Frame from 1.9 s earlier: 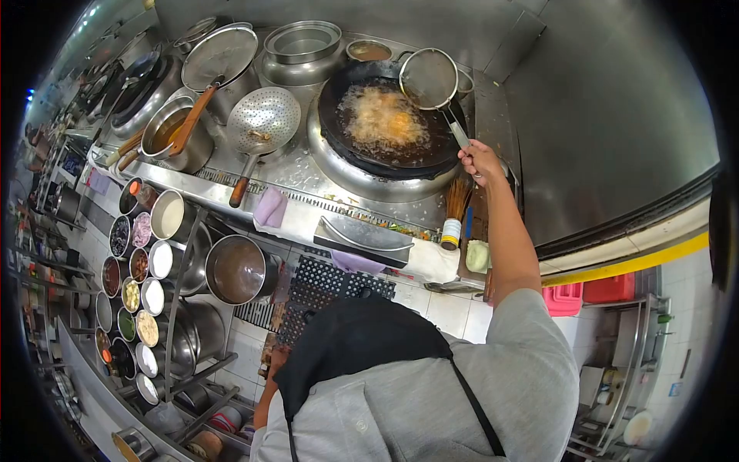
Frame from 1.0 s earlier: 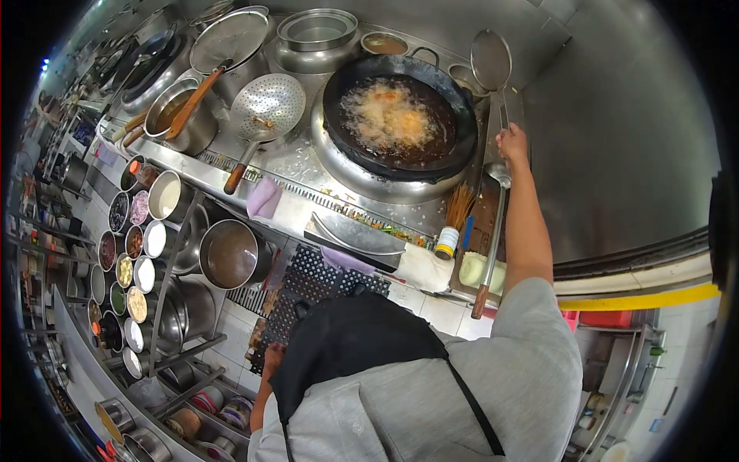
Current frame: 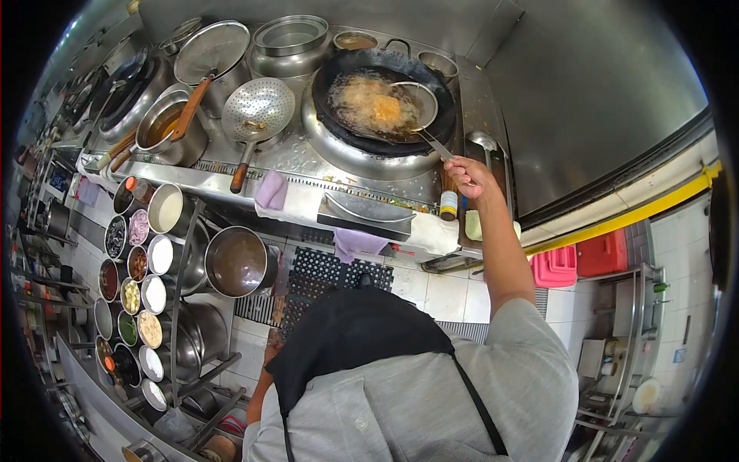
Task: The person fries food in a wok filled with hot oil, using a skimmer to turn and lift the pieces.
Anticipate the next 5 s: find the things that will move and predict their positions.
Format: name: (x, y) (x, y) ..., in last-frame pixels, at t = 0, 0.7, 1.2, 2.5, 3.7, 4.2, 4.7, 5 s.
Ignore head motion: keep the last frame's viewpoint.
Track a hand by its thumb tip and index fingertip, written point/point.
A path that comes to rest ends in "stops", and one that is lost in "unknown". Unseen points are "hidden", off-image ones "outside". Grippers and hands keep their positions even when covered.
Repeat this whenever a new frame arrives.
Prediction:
wire mesh skimmer with metal handle: (416, 112) (434, 96) (423, 69) (462, 53) (431, 83) (393, 81) (414, 92) (425, 89)
left hand: (282, 333)/(282, 334) (285, 336)/(285, 337) (285, 336)/(285, 336) (297, 351)/(297, 353) (276, 342)/(278, 344) (282, 333)/(284, 335) stops
right hand: (453, 160)/(449, 160) (467, 158)/(464, 158) (456, 128)/(455, 121) (491, 119)/(487, 117) (469, 155)/(465, 153) (440, 162)/(433, 161) (451, 167)/(445, 166) (457, 171)/(451, 166)

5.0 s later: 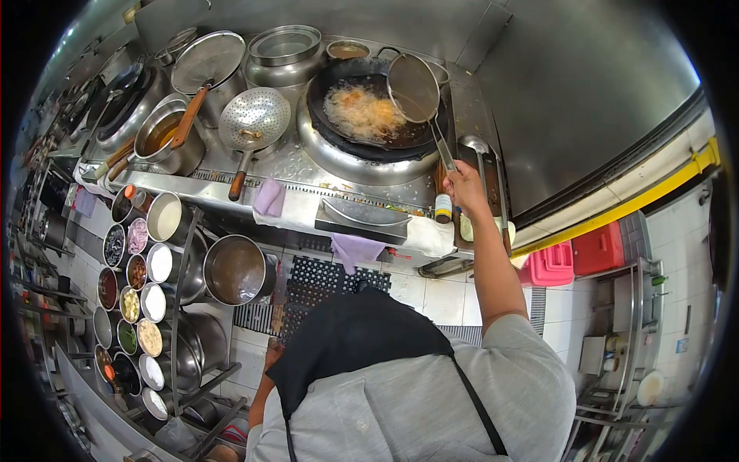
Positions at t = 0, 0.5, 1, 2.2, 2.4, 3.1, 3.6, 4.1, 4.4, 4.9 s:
wire mesh skimmer with metal handle: (417, 95) (420, 94) (407, 118) (425, 92) (422, 92) (426, 92) (454, 67) (447, 69) (444, 60) (426, 105)
left hand: (287, 344)/(286, 345) (286, 344)/(284, 345) (285, 345)/(285, 349) (288, 348)/(284, 350) (284, 348)/(283, 349) (287, 348)/(283, 349) (286, 342)/(284, 344) (294, 366)/(295, 368) (295, 357)/(296, 360) (280, 345)/(281, 343)
right hand: (451, 173)/(444, 168) (449, 171)/(445, 171) (440, 170)/(439, 170) (456, 163)/(451, 161) (457, 166)/(453, 165) (461, 169)/(456, 167) (478, 138)/(473, 131) (466, 106)/(469, 100) (475, 126)/(474, 116) (451, 170)/(448, 168)

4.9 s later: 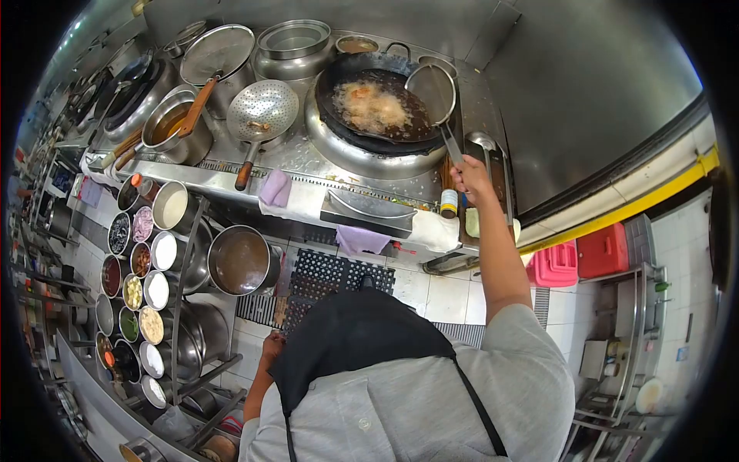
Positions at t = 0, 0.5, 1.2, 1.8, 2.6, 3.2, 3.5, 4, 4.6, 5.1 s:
wire mesh skimmer with metal handle: (433, 99) (405, 114) (361, 78) (375, 73) (418, 78) (421, 80) (418, 74) (390, 94) (389, 137) (389, 137)
left hand: (282, 337)/(283, 335) (271, 352)/(272, 354) (283, 351)/(283, 354) (278, 356)/(283, 360) (286, 348)/(286, 348) (293, 357)/(294, 359) (289, 345)/(292, 347) (306, 368)/(308, 368) (295, 394)/(303, 394) (327, 435)/(329, 434)
right hand: (457, 165)/(455, 163) (434, 168)/(434, 168) (426, 150)/(418, 146) (420, 132)/(419, 122) (463, 138)/(461, 128) (479, 136)/(475, 127) (466, 140)/(464, 130) (423, 153)/(427, 139) (357, 304)/(368, 299) (340, 296)/(350, 294)

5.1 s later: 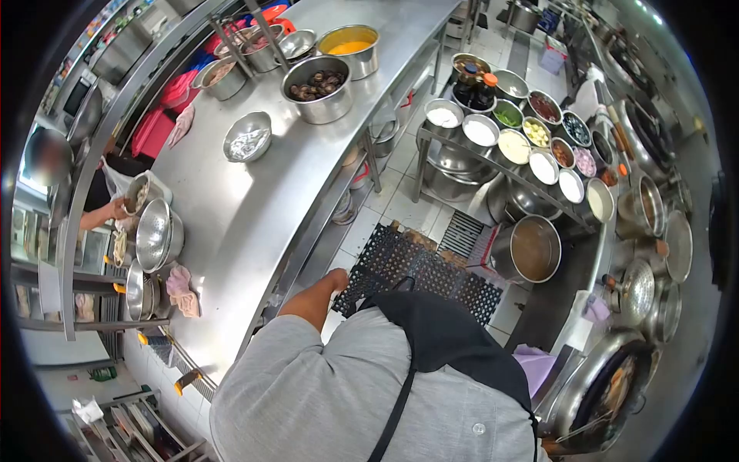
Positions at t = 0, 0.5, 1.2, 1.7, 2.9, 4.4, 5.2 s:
wire mesh skimmer with metal handle: (607, 407) (607, 407) (625, 404) (632, 414) (620, 436) (627, 422) (628, 398)
left hand: (346, 283)/(344, 285) (367, 279)/(363, 281) (441, 267)/(446, 267) (448, 285)/(444, 286) (453, 267)/(452, 268) (465, 270)/(464, 271) (469, 264)/(468, 271)
right hand: (495, 346)/(492, 355) (490, 342)/(494, 344) (583, 427)/(589, 436) (584, 449)/(589, 447) (578, 456)/(583, 453) (584, 447)/(587, 446) (592, 423)/(598, 427)

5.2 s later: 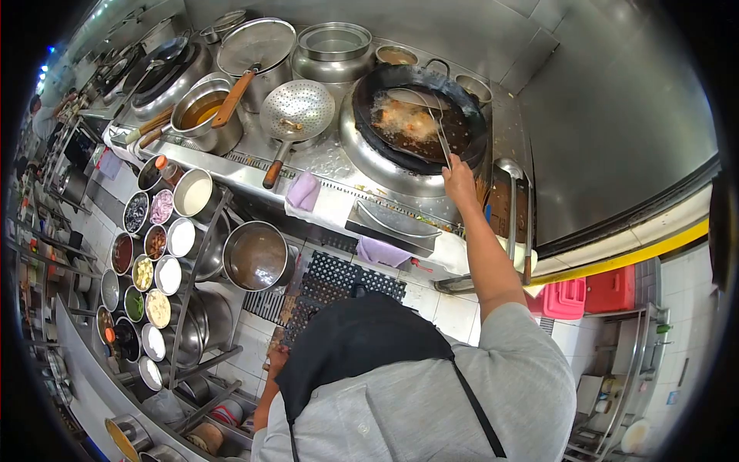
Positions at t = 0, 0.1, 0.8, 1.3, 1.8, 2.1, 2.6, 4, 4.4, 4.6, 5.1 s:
wire mesh skimmer with metal handle: (421, 103) (421, 106) (420, 116) (420, 116) (420, 116) (420, 116) (420, 116) (488, 117) (458, 139) (454, 141) (486, 115)
left hand: (276, 336)/(283, 335) (286, 341)/(289, 341) (292, 356)/(287, 350) (292, 373)/(297, 375) (245, 370)/(235, 347) (264, 385)/(263, 369) (279, 359)/(264, 344) (301, 381)/(303, 383) stops
right hand: (447, 169)/(454, 154) (447, 171)/(456, 157) (429, 330)/(430, 327) (389, 280)/(394, 284) (252, 381)/(230, 353) (273, 420)/(248, 405) (286, 367)/(264, 348) (497, 180)/(494, 179) (476, 186)/(474, 189) (482, 190)/(480, 193) (507, 178)/(504, 179)

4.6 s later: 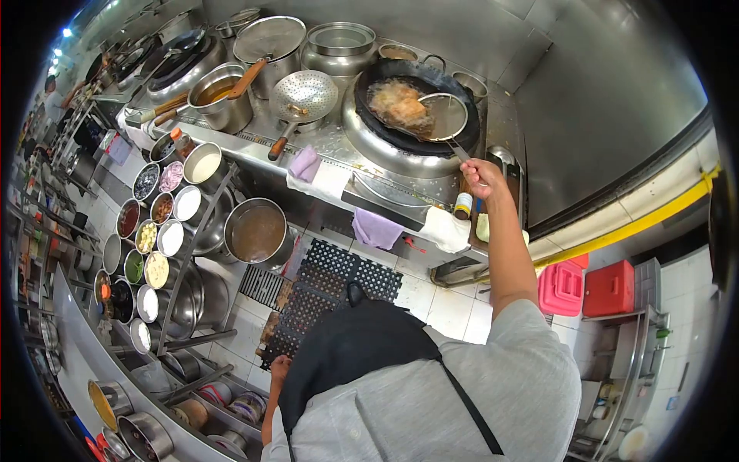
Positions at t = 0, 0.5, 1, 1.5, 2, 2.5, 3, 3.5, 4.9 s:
wire mesh skimmer with metal handle: (443, 120) (472, 97) (478, 80) (487, 73) (488, 92) (477, 90) (443, 79) (419, 64) (443, 82)
left hand: (289, 358)/(289, 360) (287, 356)/(288, 358) (310, 289)/(310, 286) (313, 285)/(312, 288) (410, 251)/(409, 253) (421, 253)/(424, 253) (341, 268)/(340, 267) (289, 301)/(292, 302) (288, 287)/(290, 286)
right hand: (468, 162)/(467, 164) (491, 150)/(489, 151) (497, 116)/(499, 111) (509, 140)/(506, 133) (501, 164)/(499, 156) (498, 159)/(495, 154) (471, 131)/(468, 128) (450, 124)/(445, 121) (470, 157)/(467, 149)

